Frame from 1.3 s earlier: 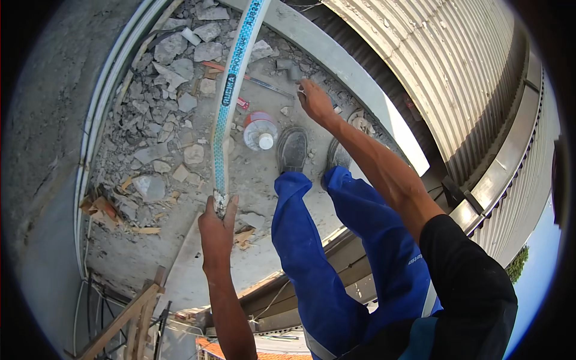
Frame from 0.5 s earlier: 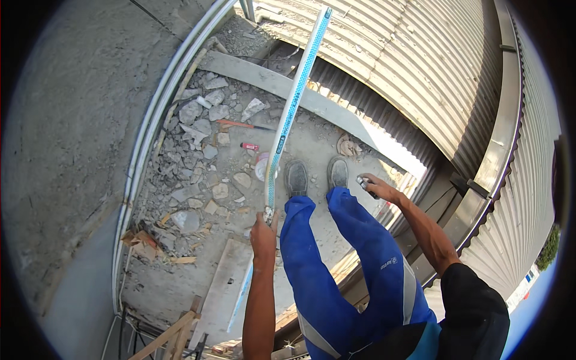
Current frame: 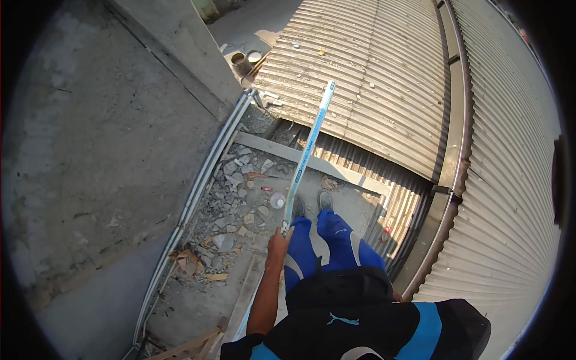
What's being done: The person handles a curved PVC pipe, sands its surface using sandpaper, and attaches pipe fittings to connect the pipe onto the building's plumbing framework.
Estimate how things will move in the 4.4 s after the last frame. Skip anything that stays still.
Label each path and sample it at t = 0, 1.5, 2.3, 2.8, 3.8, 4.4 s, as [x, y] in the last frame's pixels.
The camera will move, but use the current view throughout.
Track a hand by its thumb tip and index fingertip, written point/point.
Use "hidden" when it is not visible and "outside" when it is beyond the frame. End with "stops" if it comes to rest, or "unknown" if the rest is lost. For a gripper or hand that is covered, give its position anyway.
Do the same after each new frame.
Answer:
long bent white PVC pipe with blue print: [286, 223] [289, 223] [292, 226] [297, 225] [314, 224] [315, 211]
left hand: [293, 229]/[282, 230] [298, 227]/[283, 227] [300, 230]/[286, 230] [305, 231]/[293, 232] [321, 229]/[309, 228] [326, 217]/[313, 214]
right hand: [381, 278]/[376, 273] [378, 223]/[373, 228] [377, 236]/[368, 233] [372, 231]/[366, 227] [377, 212]/[374, 208] [336, 182]/[329, 176]

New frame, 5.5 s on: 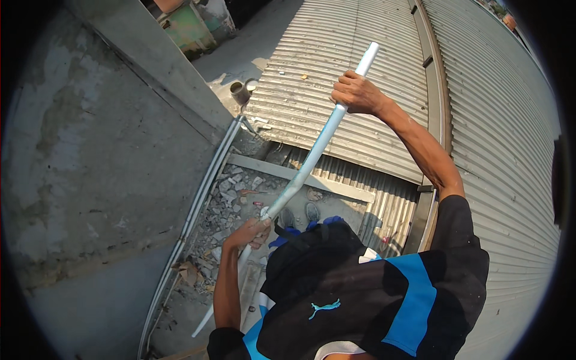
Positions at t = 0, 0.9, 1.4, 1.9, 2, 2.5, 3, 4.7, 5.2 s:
long bent white PVC pipe with blue print: [268, 214] [280, 226] [261, 231] [230, 250] [235, 254] [233, 245] [187, 228] [207, 169] [226, 108]
left hand: [270, 220]/[264, 233] [284, 232]/[271, 234] [220, 275]/[188, 297] [162, 284]/[185, 292] [170, 289]/[189, 294] [184, 262]/[207, 273] [154, 250]/[173, 262] [192, 181]/[205, 184] [209, 115]/[223, 114]
right hand: [336, 98]/[343, 98] [325, 174]/[325, 169] [302, 167]/[307, 165] [270, 202]/[275, 196] [277, 216]/[277, 211] [268, 204]/[276, 199] [276, 144]/[273, 134] unknown

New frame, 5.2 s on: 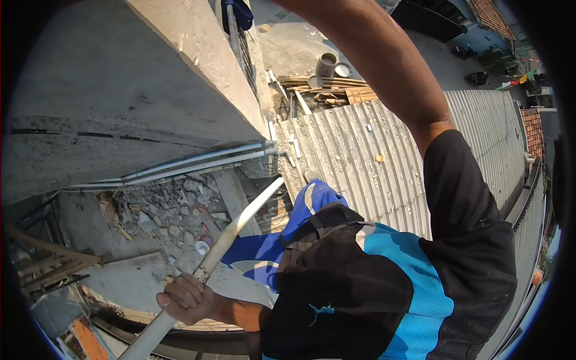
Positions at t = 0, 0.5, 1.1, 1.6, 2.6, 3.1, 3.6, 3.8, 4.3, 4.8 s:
long bent white PVC pipe with blue print: [202, 274] [243, 283] [254, 257] [262, 213] [278, 198] [286, 159] [334, 52] [311, 40] [281, 71] [259, 97]
left hand: [158, 298]/[183, 306] [196, 321]/[226, 326] [207, 289]/[237, 295] [218, 241]/[243, 250] [249, 211]/[272, 221] [289, 133]/[292, 155] [315, 71]/[315, 86] [310, 63]/[306, 72] [290, 84]/[284, 84] [275, 109]/[271, 107]

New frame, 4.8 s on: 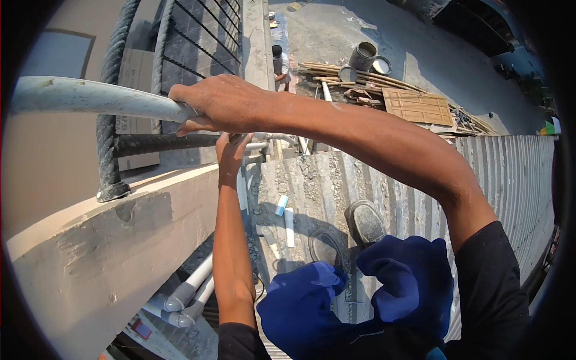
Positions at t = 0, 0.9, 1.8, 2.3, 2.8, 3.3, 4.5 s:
long bent white PVC pipe with blue print: [193, 113] [191, 136] [196, 140] [199, 137] [203, 130] [200, 124] [208, 122]
left hand: [252, 134]/[245, 128] [237, 141]/[229, 136] [239, 143]/[233, 141] [241, 143]/[235, 142] [244, 141]/[234, 138] [243, 136]/[235, 133] [239, 138]/[231, 128]
right hand: [183, 134]/[182, 107] [196, 149]/[195, 130] [197, 150]/[191, 137] [201, 148]/[194, 135] [201, 142]/[199, 127] [195, 140]/[193, 123] [203, 134]/[205, 122]

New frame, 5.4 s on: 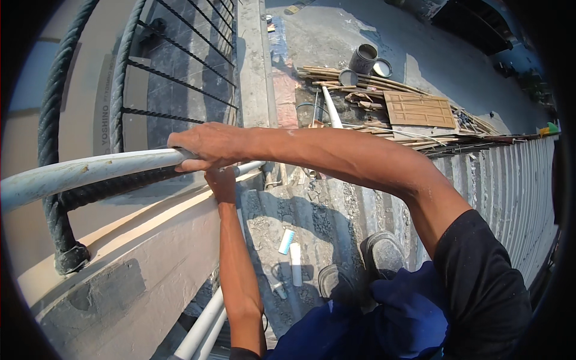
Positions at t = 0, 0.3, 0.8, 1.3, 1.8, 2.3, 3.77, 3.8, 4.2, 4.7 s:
long bent white PVC pipe with blue print: [184, 157] [222, 152] [226, 159] [232, 158] [231, 142] [235, 215] [247, 336] [246, 337] [233, 345] outside
left hand: [229, 161]/[223, 156] [227, 150]/[219, 147] [224, 160]/[217, 156] [220, 160]/[214, 156] [167, 142]/[150, 139] unknown
right hand: [181, 172]/[181, 150] [210, 117]/[216, 101] [349, 102]/[349, 104] [338, 123]/[340, 123] [334, 124]/[335, 123] [319, 177]/[311, 141] [328, 307]/[336, 282] [327, 308]/[335, 283] [318, 323]/[327, 300] [326, 330]/[330, 309]

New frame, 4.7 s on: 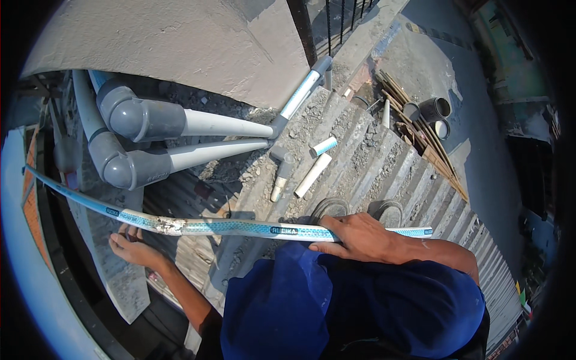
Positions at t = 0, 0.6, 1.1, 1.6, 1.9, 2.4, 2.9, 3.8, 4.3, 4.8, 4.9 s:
long bent white PVC pipe with blue print: [169, 226] [140, 223] [112, 203] [105, 191] stops
grey elbow fitting with white pipe stub: [284, 171] [284, 171] [265, 199] [271, 195] [272, 194] [289, 199] [303, 191] [340, 197] [342, 212] [334, 222] [334, 219]
left hand: [115, 233]/[113, 229] [286, 180]/[273, 168] [264, 195]/[273, 186] [260, 192]/[281, 190] [262, 194]/[282, 195] [276, 196]/[297, 199] [295, 186]/[304, 196] [333, 212]/[337, 188] [340, 215]/[342, 199] [301, 167]/[305, 194] [297, 163]/[304, 189]
right hand: [318, 247]/[331, 230] [334, 244]/[353, 215] [285, 195]/[280, 159] [332, 163]/[321, 139] [369, 180]/[367, 137] [309, 221]/[306, 198] [360, 163]/[364, 160] [347, 177]/[335, 201] [346, 204]/[330, 203] [321, 234]/[316, 222] [321, 230]/[314, 213]

